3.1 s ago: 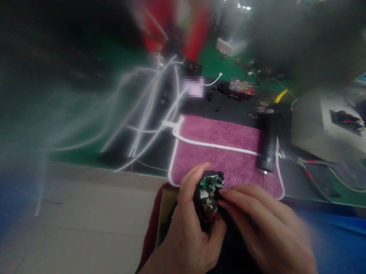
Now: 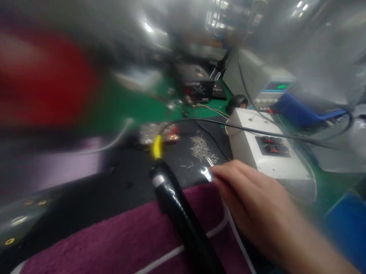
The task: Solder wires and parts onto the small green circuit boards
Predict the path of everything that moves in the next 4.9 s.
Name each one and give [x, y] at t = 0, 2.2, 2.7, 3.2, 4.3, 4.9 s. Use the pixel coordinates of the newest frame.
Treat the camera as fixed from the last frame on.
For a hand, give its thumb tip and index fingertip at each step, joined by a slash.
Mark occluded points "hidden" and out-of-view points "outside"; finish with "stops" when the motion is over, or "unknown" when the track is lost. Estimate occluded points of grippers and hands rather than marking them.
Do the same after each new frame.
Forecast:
small silver screw: hidden hidden [198, 195] hidden outside hidden
right hand: [217, 186]/[206, 179] [206, 149]/[213, 143] [199, 201]/[216, 183] unknown

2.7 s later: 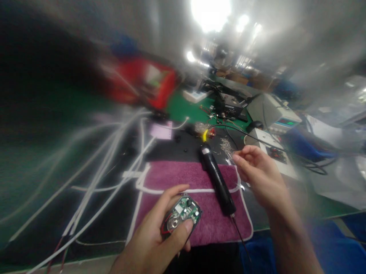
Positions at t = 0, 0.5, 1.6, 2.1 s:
small silver screw: [230, 155] [191, 222] [192, 222] hidden
left hand: [190, 210]/[185, 189] [192, 236]/[187, 187] [194, 242]/[189, 188] [194, 236]/[188, 190]
right hand: [233, 154]/[240, 154] [201, 224]/[208, 223] [203, 230]/[197, 228] [219, 217]/[219, 208]

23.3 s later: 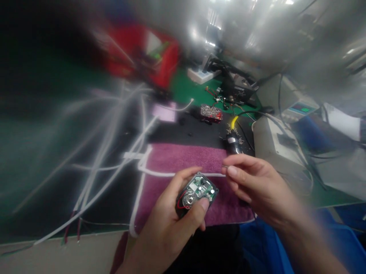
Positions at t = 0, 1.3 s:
small silver screw: [225, 167] [205, 194]
left hand: [209, 192]/[200, 172] [208, 205]/[197, 169]
right hand: [227, 171]/[219, 166] [217, 197]/[206, 197]

